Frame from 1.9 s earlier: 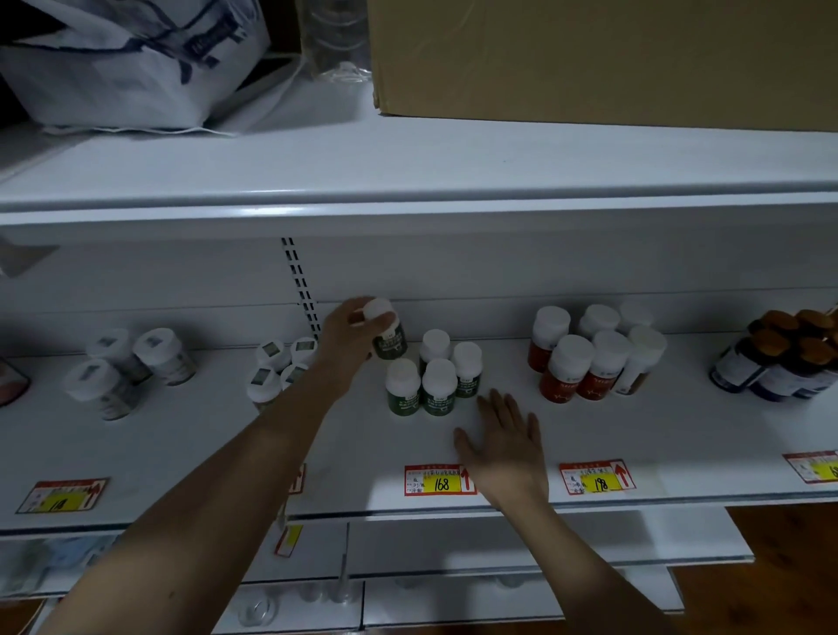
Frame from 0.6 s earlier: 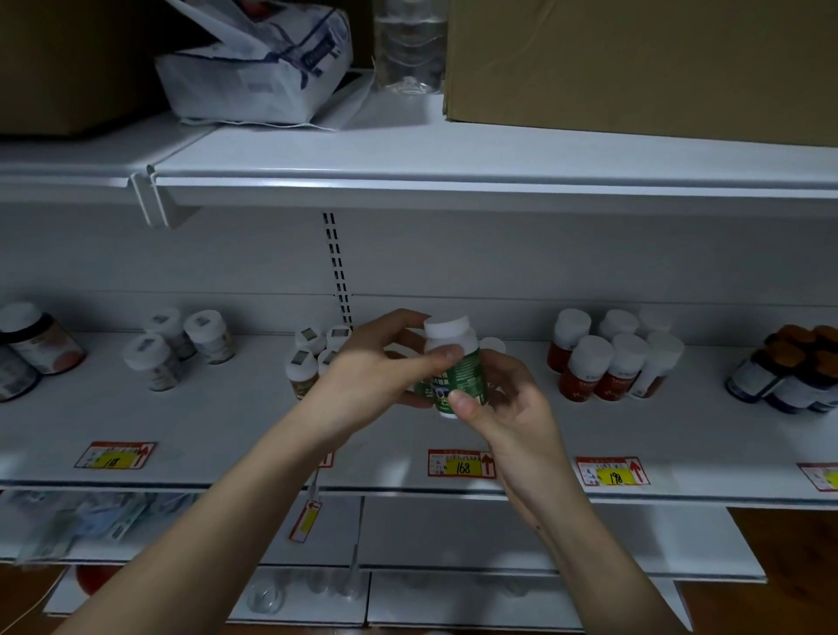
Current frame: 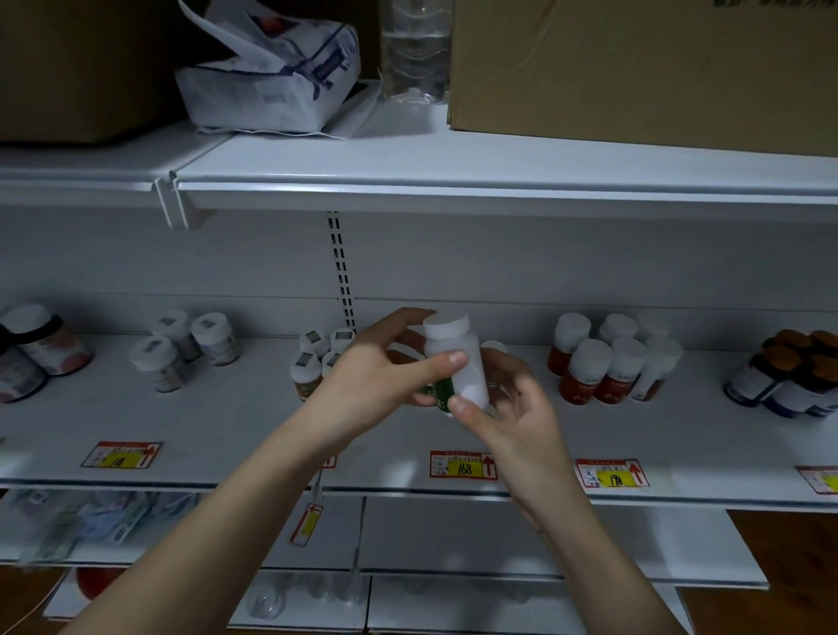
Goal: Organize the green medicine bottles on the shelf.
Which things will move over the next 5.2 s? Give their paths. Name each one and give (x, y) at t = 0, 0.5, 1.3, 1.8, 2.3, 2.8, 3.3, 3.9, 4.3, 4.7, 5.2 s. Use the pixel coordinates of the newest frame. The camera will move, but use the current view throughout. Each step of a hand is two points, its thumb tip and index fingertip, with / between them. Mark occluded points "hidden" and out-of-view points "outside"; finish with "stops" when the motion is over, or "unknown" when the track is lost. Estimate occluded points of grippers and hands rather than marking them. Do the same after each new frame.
white bottle with green label: (454, 364) (466, 360) (457, 355) (455, 346) (451, 345) (441, 335) (436, 349) (422, 352) (423, 358) (398, 334) (419, 330)
left hand: (462, 352)/(450, 318) (455, 340)/(459, 322) (468, 349)/(460, 325) (458, 380)/(458, 317) (446, 395)/(461, 320) (438, 334)/(446, 267) (438, 305)/(435, 367) (430, 357)/(436, 313) (435, 361)/(432, 325) (406, 336)/(394, 311) (427, 336)/(410, 319)
right hand: (450, 401)/(470, 355) (472, 401)/(481, 355) (463, 392)/(474, 352) (465, 394)/(470, 344) (456, 381)/(476, 320) (463, 343)/(486, 265) (463, 301)/(439, 349) (439, 358)/(442, 318) (439, 374)/(442, 331) (501, 393)/(502, 394) (490, 414)/(510, 387)

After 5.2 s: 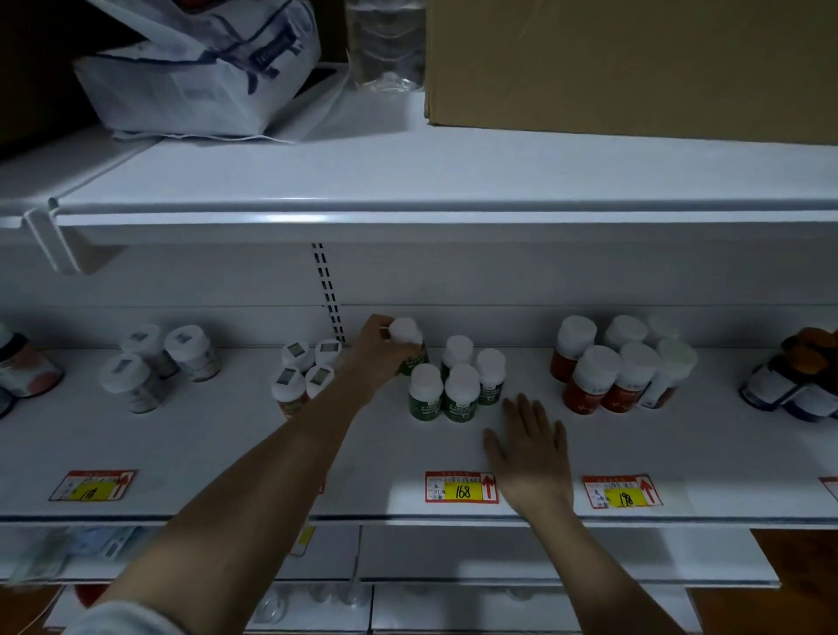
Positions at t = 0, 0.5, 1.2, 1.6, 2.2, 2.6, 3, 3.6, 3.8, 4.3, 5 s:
white bottle with green label: (409, 344) (427, 355) stops
white bottle with green label: (457, 352) (457, 352) (458, 351) (452, 305) (420, 396) (417, 424) (423, 418) (423, 417) (421, 425) (428, 420) (436, 419)
left hand: (419, 347)/(400, 328) (430, 355)/(434, 341) (458, 358)/(460, 339) (450, 293)/(443, 273) (412, 353)/(412, 355) (412, 384)/(408, 384) (424, 414)/(418, 381) (405, 409)/(408, 391) (419, 426)/(424, 389) (399, 398)/(404, 396) (421, 394)/(425, 393)
right hand: (489, 428)/(510, 396) (493, 430)/(509, 396) (493, 427)/(510, 395) (491, 427)/(511, 394) (463, 413)/(445, 390) (443, 458)/(433, 414) (434, 461)/(451, 407) (438, 449)/(431, 409) (417, 467)/(443, 404) (441, 455)/(429, 413) (452, 443)/(451, 400)

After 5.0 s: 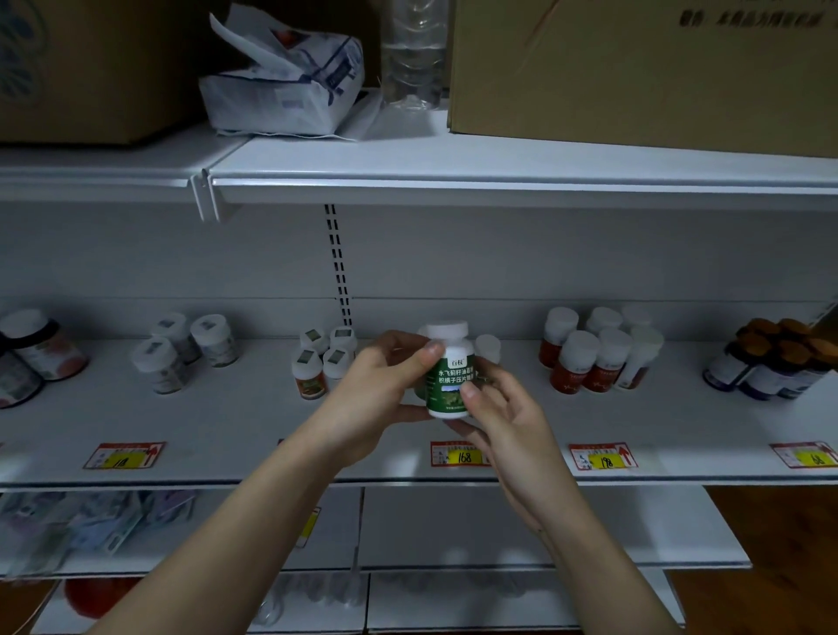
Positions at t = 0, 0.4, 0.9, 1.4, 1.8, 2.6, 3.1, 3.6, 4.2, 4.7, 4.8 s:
white bottle with green label: (449, 371) (453, 366) (464, 332) (454, 321) (442, 333) (446, 351) (446, 356) (458, 299) (459, 337) stops
left hand: (439, 346)/(439, 352) (458, 353)/(442, 346) (467, 373)/(457, 310) (440, 328)/(447, 273) (437, 291)/(435, 340) (446, 362)/(446, 315) (457, 345)/(450, 328) (461, 296)/(449, 279) (461, 346)/(465, 326) (487, 316)/(489, 305) (490, 323)/(495, 311)
right hand: (463, 388)/(460, 358) (461, 387)/(460, 352) (457, 367)/(482, 313) (456, 345)/(479, 271) (462, 290)/(435, 330) (457, 360)/(453, 312) (457, 374)/(454, 336) (506, 397)/(506, 382) stops

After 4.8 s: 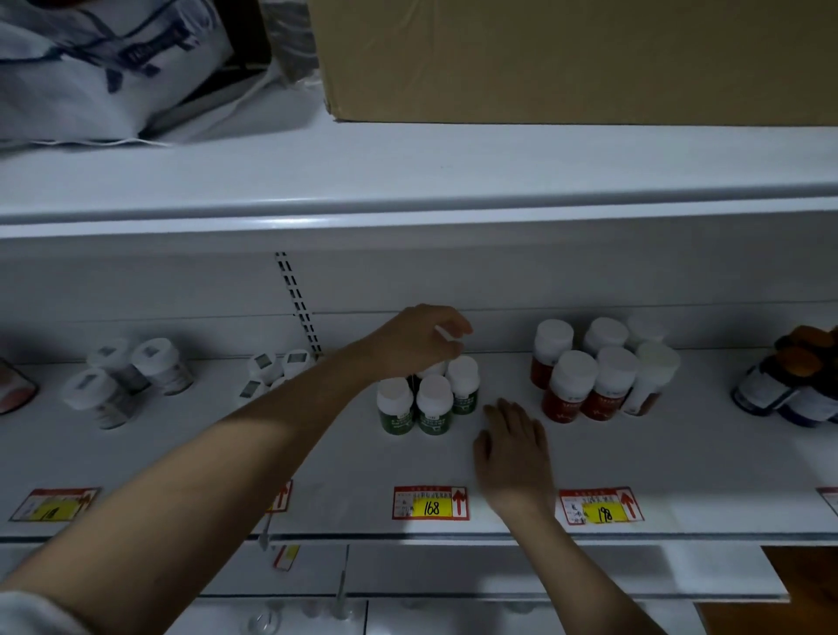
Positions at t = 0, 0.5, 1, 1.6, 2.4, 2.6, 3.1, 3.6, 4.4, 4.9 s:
white bottle with green label: (462, 385) (466, 385) (476, 380) (429, 406) (322, 437) (309, 430) (358, 435) (410, 441) (415, 473) (412, 461)
left hand: (460, 348)/(468, 331) (467, 384)/(473, 343) (478, 380)/(471, 348) (416, 368)/(407, 340) (332, 429)/(331, 389) (324, 421)/(322, 384) (361, 422)/(361, 406) (398, 429)/(392, 414) (409, 466)/(414, 433) (404, 452)/(407, 422)
right hand: (487, 434)/(489, 410) (488, 431)/(488, 413) (487, 433)/(491, 408) (492, 421)/(478, 411) (358, 462)/(360, 422) (350, 452)/(337, 419) (387, 461)/(380, 419) (394, 475)/(421, 414) (424, 487)/(440, 430) (429, 464)/(432, 423)

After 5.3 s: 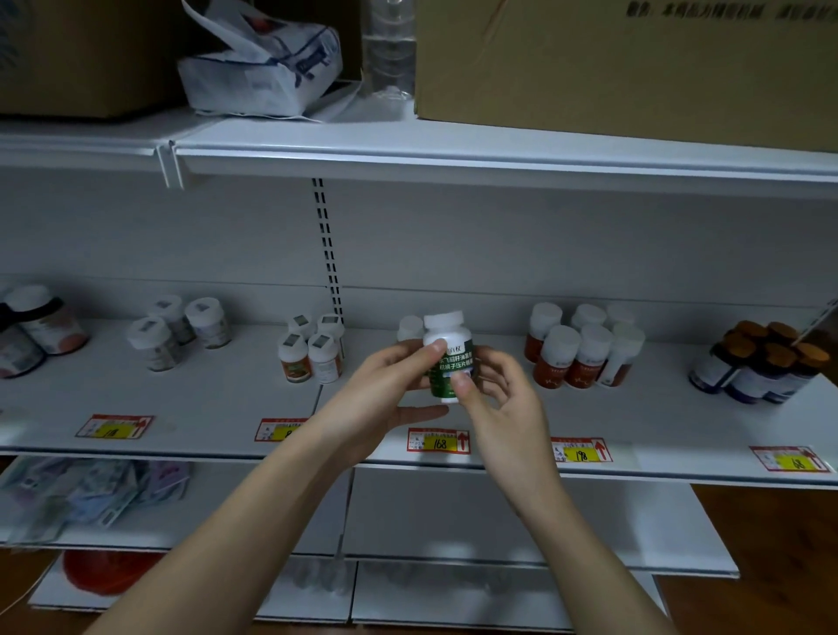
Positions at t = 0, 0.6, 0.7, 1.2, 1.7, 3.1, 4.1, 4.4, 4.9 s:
white bottle with green label: (449, 356) (440, 361) (440, 362) (447, 337) (454, 338) (443, 346) (461, 337) (485, 297) (486, 320)
left hand: (443, 346)/(459, 351) (444, 346)/(442, 348) (446, 346)/(441, 348) (436, 381)/(444, 315) (440, 376)/(454, 303) (439, 316)/(444, 306) (475, 330)/(474, 292) (494, 292)/(486, 263) (492, 323)/(491, 300)
right hand: (452, 376)/(463, 348) (441, 373)/(452, 350) (440, 375)/(449, 351) (444, 382)/(459, 325) (455, 381)/(469, 317) (456, 324)/(440, 302) (470, 370)/(466, 306) (523, 346)/(521, 327) (483, 402)/(487, 374)

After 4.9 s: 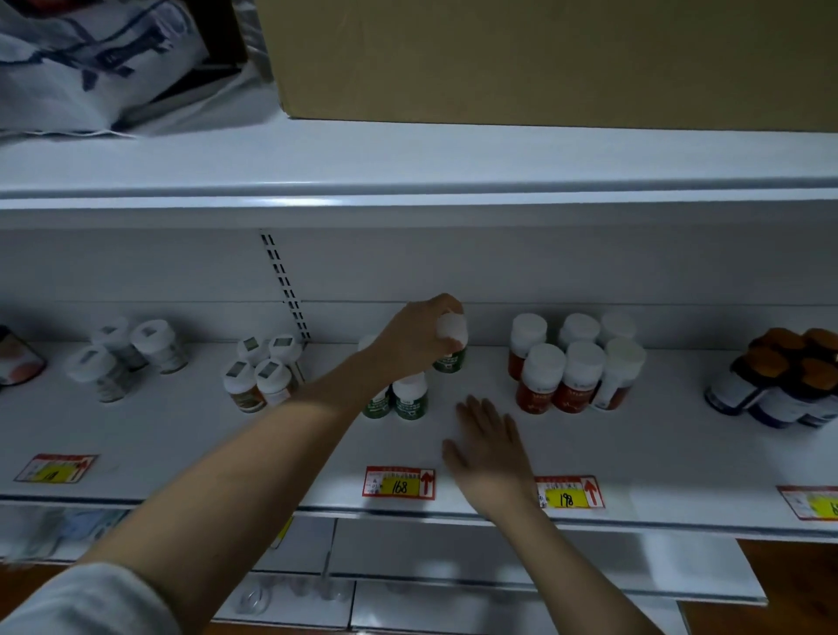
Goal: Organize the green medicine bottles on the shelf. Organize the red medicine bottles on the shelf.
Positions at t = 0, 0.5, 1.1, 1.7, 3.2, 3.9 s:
white bottle with green label: (450, 343) (440, 373) stops
white bottle with red label: (538, 378) (538, 378) (538, 378) (538, 378) (546, 414) (568, 409)
left hand: (459, 345)/(459, 317) (436, 372)/(447, 346) (417, 378)/(427, 352) (443, 362)/(449, 358) (551, 412)/(535, 377) (571, 390)/(550, 369)
right hand: (449, 438)/(461, 398) (449, 437)/(462, 398) (448, 436)/(459, 406) (482, 385)/(501, 418) (605, 445)/(589, 437) (591, 433)/(563, 392)

